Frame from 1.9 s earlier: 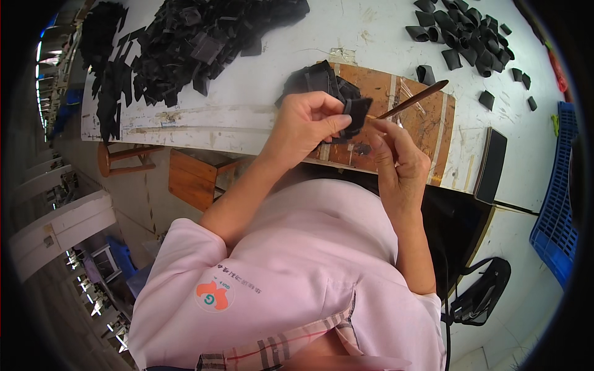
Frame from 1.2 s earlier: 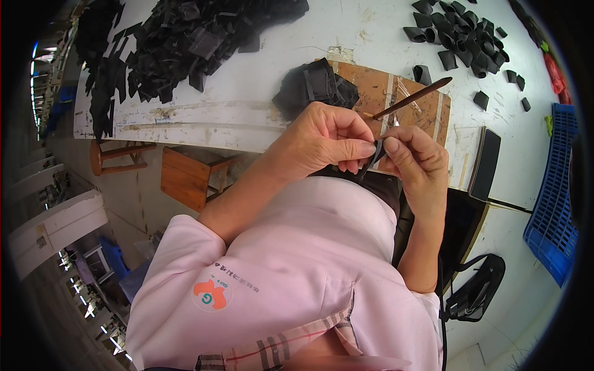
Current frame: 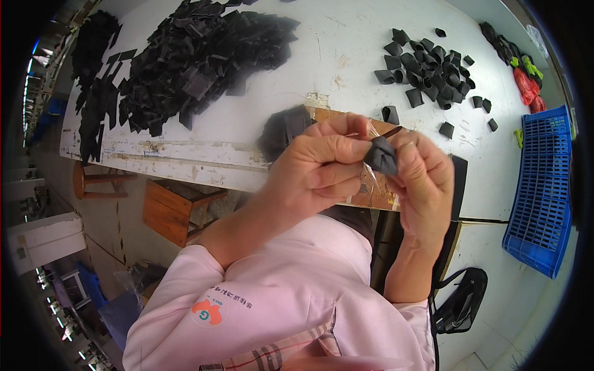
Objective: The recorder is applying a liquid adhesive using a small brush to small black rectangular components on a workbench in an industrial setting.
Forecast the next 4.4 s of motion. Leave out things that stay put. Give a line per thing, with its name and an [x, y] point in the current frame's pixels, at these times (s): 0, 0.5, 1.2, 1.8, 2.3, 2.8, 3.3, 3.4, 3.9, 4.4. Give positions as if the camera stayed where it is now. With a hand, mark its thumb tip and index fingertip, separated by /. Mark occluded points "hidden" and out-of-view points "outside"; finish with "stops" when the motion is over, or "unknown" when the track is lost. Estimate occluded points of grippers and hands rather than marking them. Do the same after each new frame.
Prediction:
small black fabric sleeve: [381, 156] [380, 128] [375, 124] [372, 129] [378, 137] [398, 132] [378, 131] [384, 128] hidden hidden
left hand: [359, 141]/[362, 127] [357, 120]/[366, 112] [353, 109]/[364, 103] [341, 108]/[355, 103] [349, 119]/[361, 110] [390, 130]/[395, 122] [377, 130]/[377, 123] [376, 134]/[371, 129] [333, 164]/[323, 159] [314, 165]/[312, 162]
right hand: [402, 140]/[391, 162] [402, 109]/[393, 136] [377, 143]/[387, 129] [389, 142]/[386, 132] [387, 140]/[387, 132] [389, 136]/[384, 123] [384, 145]/[388, 132] [386, 143]/[390, 136] [412, 137]/[401, 137] [348, 184]/[349, 187]

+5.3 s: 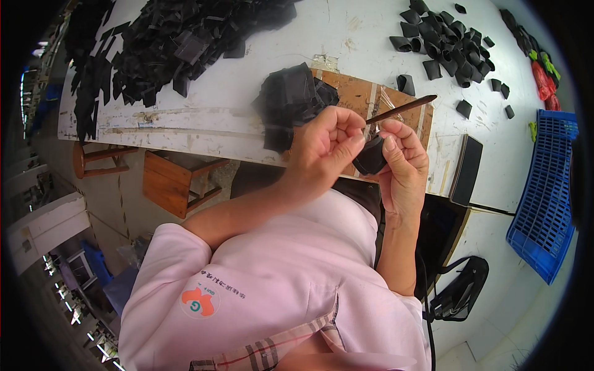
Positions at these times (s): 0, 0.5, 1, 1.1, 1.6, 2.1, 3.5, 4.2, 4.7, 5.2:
small black fabric sleeve: [370, 156] [372, 163] [370, 147] [374, 139] [377, 152] [374, 156] [408, 94] [401, 109] [410, 105] [399, 88]
left hand: [362, 142]/[362, 141] [368, 154]/[367, 155] [360, 143]/[359, 143] [363, 139]/[361, 136] [373, 141]/[370, 146] [373, 140]/[370, 143] [383, 85]/[398, 71] [384, 99]/[389, 84] [395, 89]/[402, 78] [374, 68]/[380, 62]
right hand: [387, 136]/[386, 123] [381, 139]/[387, 116] [381, 140]/[399, 126] [376, 147]/[393, 137] [392, 143]/[391, 149] [389, 138]/[388, 146] [440, 85]/[425, 113] [420, 89]/[405, 111] [388, 122]/[417, 97] [405, 115]/[413, 100]

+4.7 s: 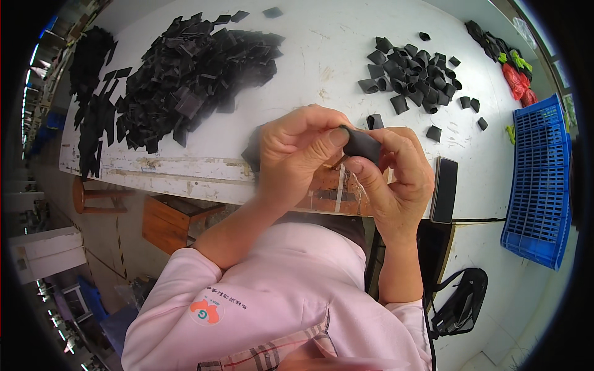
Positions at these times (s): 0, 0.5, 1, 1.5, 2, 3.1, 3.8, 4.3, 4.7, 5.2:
small black fabric sleeve: [360, 145] [350, 133] [358, 142] [357, 140] [368, 144] [350, 142] hidden hidden hidden hidden
small black fabric sleeve: [399, 104] [399, 104] [399, 104] [399, 104] [399, 104] [399, 104] [399, 104] [401, 114] [365, 204] [345, 238]
left hand: [345, 135]/[350, 125] [328, 121]/[333, 116] [338, 133]/[342, 126] [355, 147]/[352, 134] [358, 144]/[360, 138] [350, 146]/[354, 141] [315, 180]/[311, 188] [329, 218]/[328, 211] [354, 203]/[361, 199] [331, 222]/[343, 217]
right hand: [345, 161]/[367, 137] [357, 154]/[365, 140] [371, 149]/[367, 140] [366, 154]/[375, 127] [367, 150]/[367, 143] [359, 154]/[364, 145] [415, 103]/[418, 101] [407, 123]/[407, 123] [380, 197]/[367, 197] [353, 231]/[356, 224]

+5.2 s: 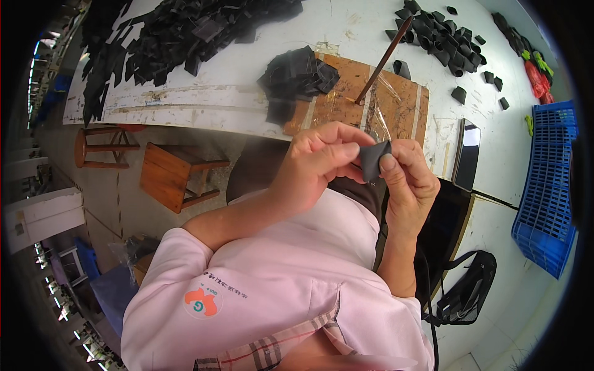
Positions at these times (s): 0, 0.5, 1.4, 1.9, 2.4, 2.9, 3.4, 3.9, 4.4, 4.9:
small black fabric sleeve: [373, 160] [358, 196] [359, 192] [366, 168] [368, 171] [368, 164] [362, 153] [364, 157] [406, 111] [440, 71]
left hand: [357, 139]/[370, 138] [364, 180]/[367, 176] [348, 172]/[346, 177] [351, 169]/[350, 168] [364, 187]/[365, 161] [359, 158]/[359, 151] [356, 159]/[353, 162] [357, 161]/[343, 161] [301, 68]/[293, 65] [337, 106]/[334, 99]
right hand: [379, 161]/[382, 153] [367, 190]/[373, 184] [371, 179]/[367, 179] [363, 176]/[372, 163] [383, 168]/[379, 160] [383, 148]/[377, 147] [382, 139]/[373, 139] [378, 141]/[373, 148] [411, 112]/[410, 108] [357, 118]/[357, 118]

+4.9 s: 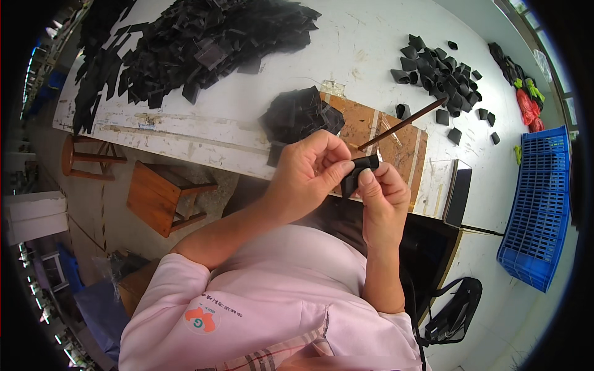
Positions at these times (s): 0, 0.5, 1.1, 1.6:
small black fabric sleeve: [357, 174] [377, 190] [369, 177] [373, 169]
left hand: [348, 161]/[345, 154] [362, 189]/[363, 176] [359, 187]/[354, 184] [362, 165]/[363, 151]
right hand: [366, 174]/[365, 173] [385, 177]/[378, 176] [369, 183]/[379, 177] [376, 170]/[379, 168]

